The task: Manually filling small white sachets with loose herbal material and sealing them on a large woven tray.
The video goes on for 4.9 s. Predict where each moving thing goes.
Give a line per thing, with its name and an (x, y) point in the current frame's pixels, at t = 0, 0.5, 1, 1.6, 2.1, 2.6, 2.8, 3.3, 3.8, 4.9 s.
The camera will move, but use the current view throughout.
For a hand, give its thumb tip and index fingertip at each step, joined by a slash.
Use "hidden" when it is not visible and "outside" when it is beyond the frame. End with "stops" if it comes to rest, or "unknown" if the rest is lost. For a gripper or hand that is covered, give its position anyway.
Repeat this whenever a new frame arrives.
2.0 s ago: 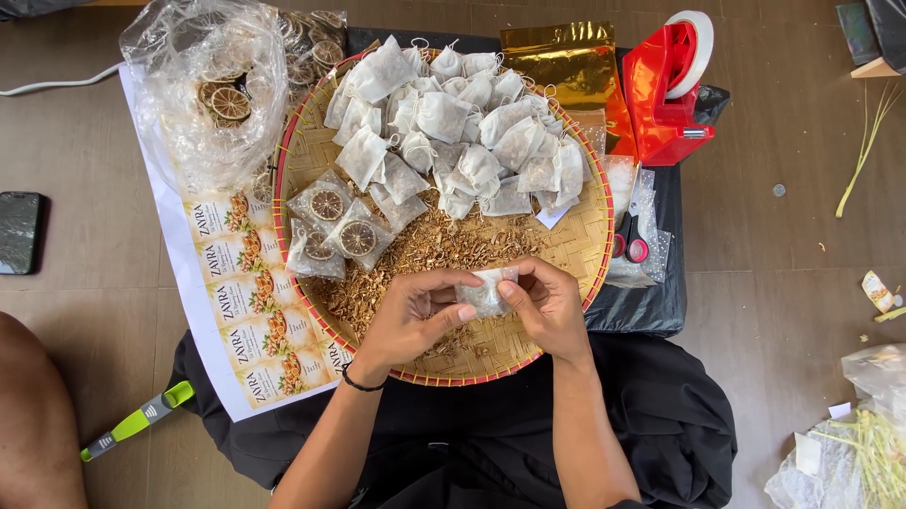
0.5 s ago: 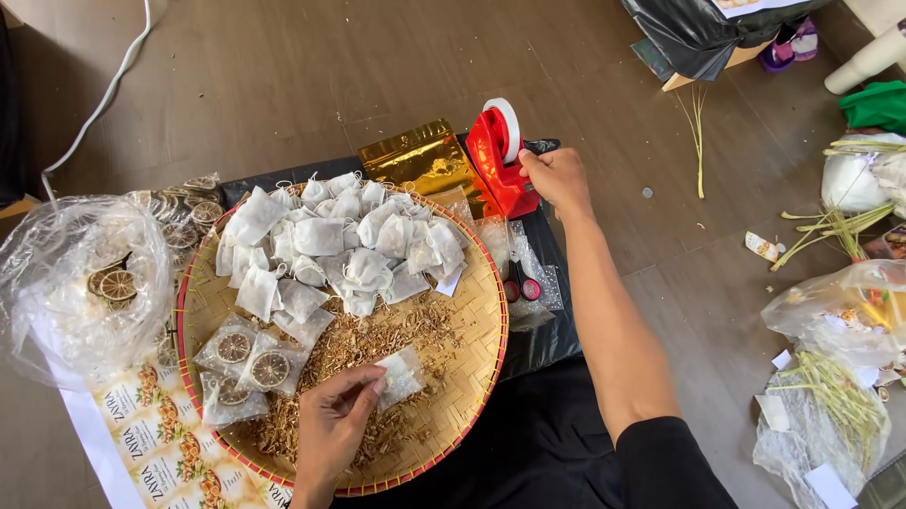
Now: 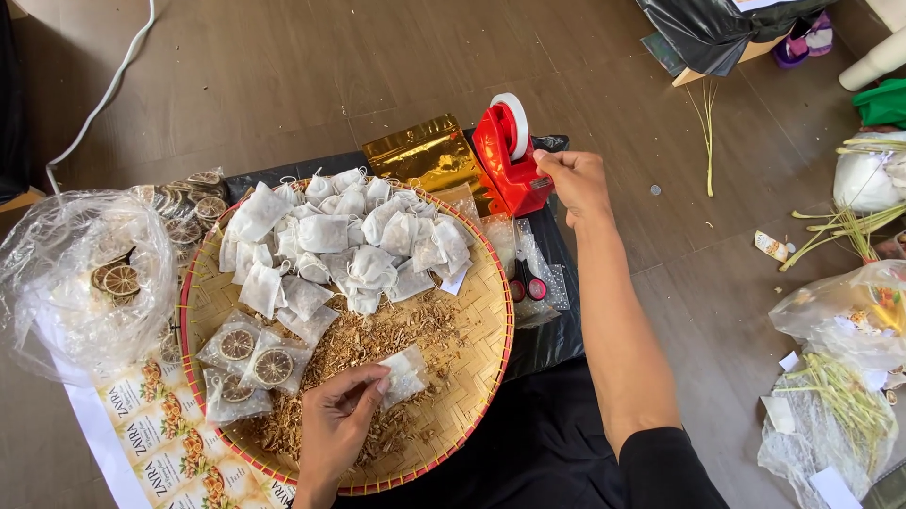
clear packet with tea sachet and dried citrus slice: (402, 375) (404, 377) (400, 374) (401, 373) (399, 373) (401, 373) (399, 373) (398, 371) (387, 376) (379, 386)
small strip of clear tape: hidden (551, 163) (538, 166) (540, 174) (538, 172) (539, 177) (538, 179) (547, 190) (390, 377) hidden
left hand: (387, 387)/(388, 374) (388, 388)/(389, 375) (385, 385)/(387, 372) (385, 385)/(386, 370) (385, 385)/(386, 370) (385, 384)/(386, 371) (384, 384)/(385, 369) (383, 382)/(384, 366) (372, 384)/(382, 373) (358, 385)/(379, 377)
right hand: (540, 157)/(539, 174) (570, 158)/(564, 168) (551, 171)/(554, 189) (553, 189)/(554, 193) (550, 184)/(557, 207) (543, 190)/(551, 211) (541, 191)/(550, 214) (553, 201)/(561, 221) (401, 383)/(421, 386) (397, 397)/(411, 392)

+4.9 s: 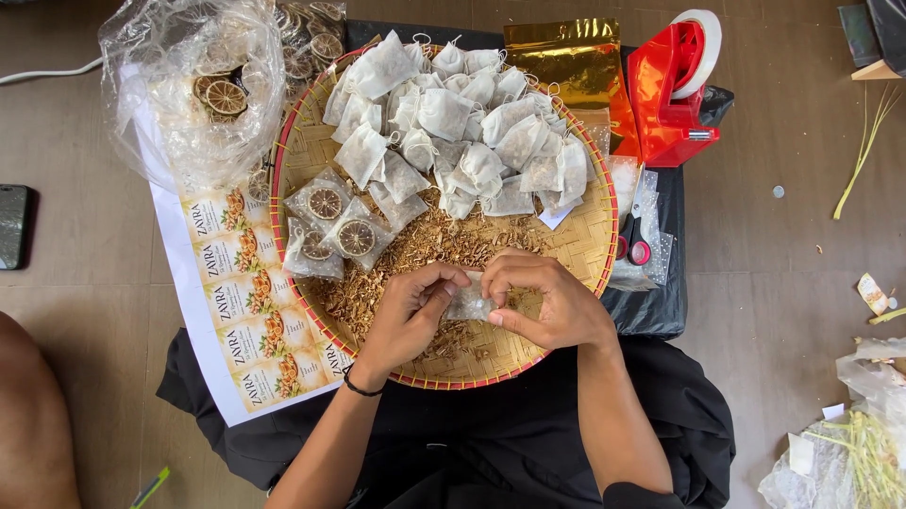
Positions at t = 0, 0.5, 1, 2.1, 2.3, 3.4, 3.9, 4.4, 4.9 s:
clear packet with tea sachet and dried citrus slice: (470, 296) (471, 294) (473, 291) (475, 283) stops
left hand: (445, 286)/(471, 287) (467, 309)/(471, 292) (464, 289)/(466, 297) (455, 283)/(455, 296) stops
right hand: (488, 313)/(504, 314) (486, 316)/(502, 314) (491, 309)/(498, 311) (504, 284)/(505, 287) (505, 284)/(506, 286) (499, 282)/(501, 285) (494, 282)/(497, 280) stops

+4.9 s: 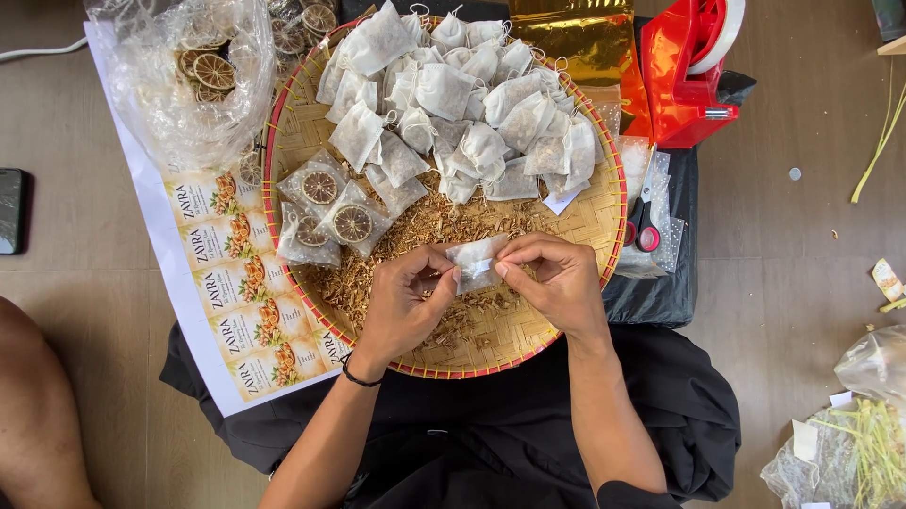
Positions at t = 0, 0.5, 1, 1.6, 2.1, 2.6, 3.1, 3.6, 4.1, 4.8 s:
left hand: (454, 274)/(453, 281) (454, 274)/(453, 281) (457, 277)/(455, 282) (457, 281)/(454, 283) (452, 275)/(438, 267) (440, 263)/(444, 257) (458, 278)/(455, 291) (450, 264)/(452, 257) (450, 260)/(456, 261) (449, 273)/(463, 284)
right hand: (495, 268)/(500, 262) (494, 272)/(498, 263) (496, 274)/(502, 267) (497, 278)/(506, 259) (497, 279)/(507, 265) stops

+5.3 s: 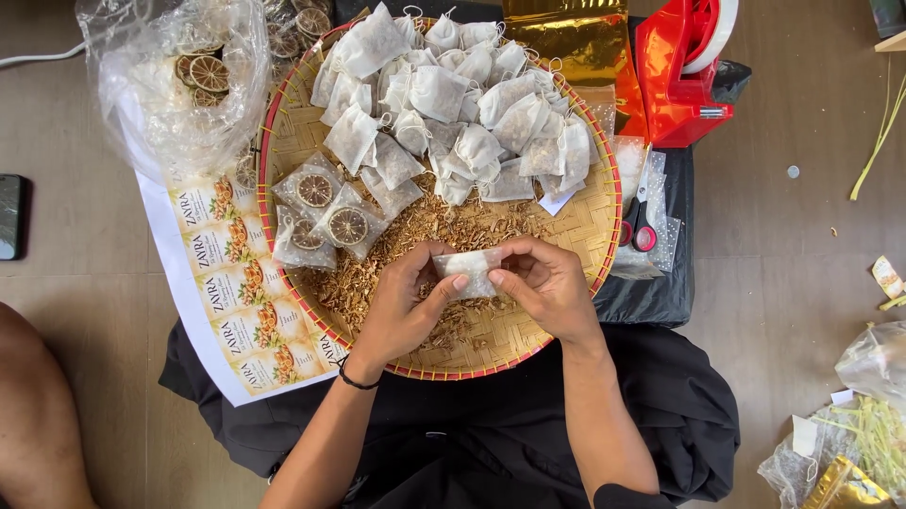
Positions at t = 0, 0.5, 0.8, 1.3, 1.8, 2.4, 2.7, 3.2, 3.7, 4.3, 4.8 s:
clear packet with tea sachet and dried citrus slice: (470, 273) (466, 271) (467, 277) (467, 273) (468, 276) (471, 280) (472, 283) (480, 271) (390, 229) (343, 269) (343, 264)
left hand: (461, 281)/(459, 266) (456, 278)/(455, 267) (462, 282)/(461, 271) (460, 280)/(459, 269) (457, 278)/(459, 268) (449, 280)/(463, 267) (443, 287)/(466, 274) (445, 279)/(450, 235) (470, 311)/(465, 302) (470, 311)/(465, 305) (471, 313)/(462, 312)
right hand: (494, 278)/(495, 262) (501, 268)/(505, 247) (496, 274)/(503, 251) (493, 274)/(504, 269) (494, 278)/(497, 274) (485, 301)/(488, 302) (484, 310)/(486, 296) (479, 296)/(474, 241) (382, 257)/(391, 212) (349, 276)/(329, 222) (356, 270)/(340, 236)

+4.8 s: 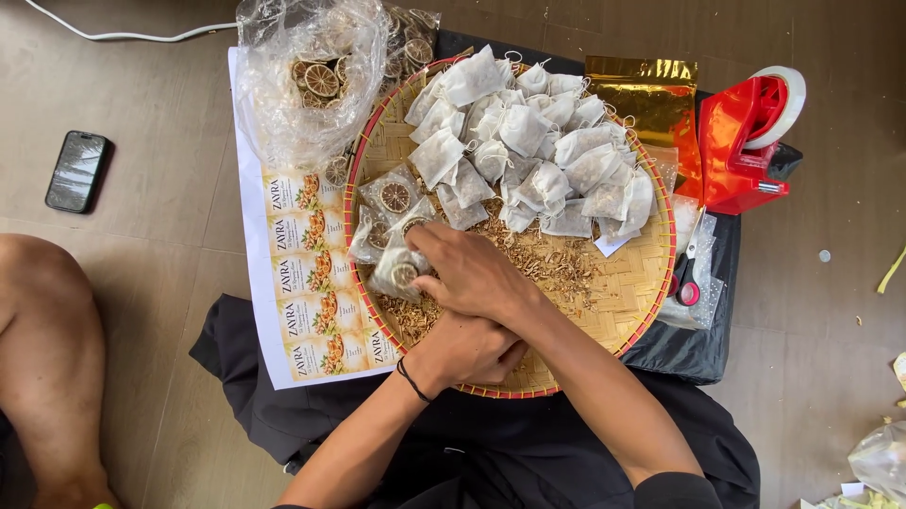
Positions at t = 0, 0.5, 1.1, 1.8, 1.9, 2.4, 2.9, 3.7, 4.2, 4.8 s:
clear packet with tea sachet and dried citrus slice: (402, 273) (394, 255) (398, 266) stops
empty clear dotted plastic pouch: (661, 165) (661, 165) (661, 165) (661, 165) (661, 165) (661, 165) (661, 165) (652, 155) (674, 150) (664, 160)
clear packet with tea sachet and dried citrus slice: (394, 197) (394, 197) (386, 181) (367, 186) stops
clear packet with tea sachet and dried citrus slice: (416, 226) (417, 224) (405, 221) (398, 222) stops
left hand: (523, 339)/(512, 337) (525, 340)/(518, 334) (520, 344)/(507, 338) (526, 341)/(518, 338) (529, 337)/(521, 334) (530, 319)/(525, 320) (544, 217)/(552, 201) (542, 233)/(551, 228) (542, 238)/(551, 233) (567, 244)/(555, 207)
right hand: (424, 279)/(414, 245) (417, 261)/(410, 193) (396, 259)/(392, 183) (410, 260)/(387, 206) (419, 269)/(391, 215) (559, 286)/(559, 267) (596, 270)/(590, 262) (671, 169)/(661, 162) (678, 172)/(677, 158) (681, 182)/(683, 164)

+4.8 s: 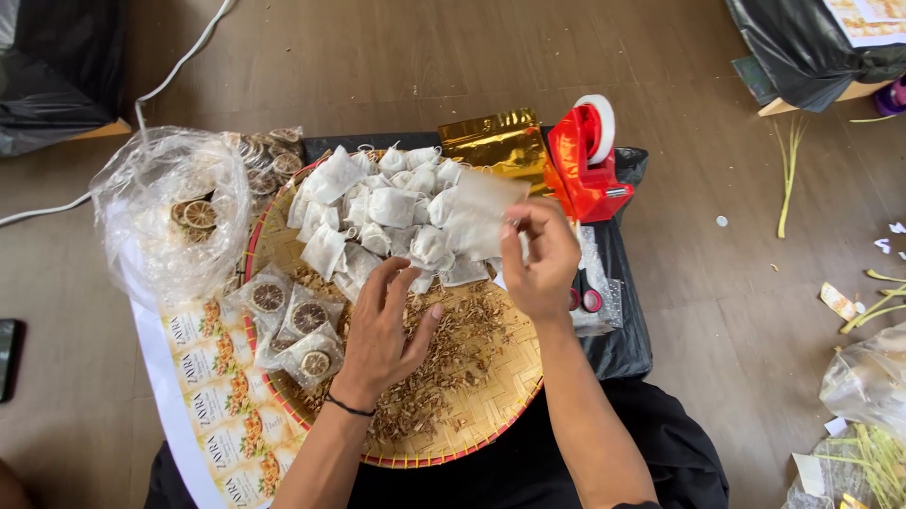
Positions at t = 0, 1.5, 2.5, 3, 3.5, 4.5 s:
empty clear dotted plastic pouch: (484, 212) (422, 268) stops
left hand: (439, 301)/(422, 271) (403, 291)/(393, 261) (399, 302)/(389, 260) (393, 311)/(393, 260) (393, 312)/(398, 262) (405, 305)/(394, 268)
right hand: (508, 223)/(503, 210) (449, 287)/(442, 246) (448, 288)/(446, 237) (446, 290)/(442, 238) stops

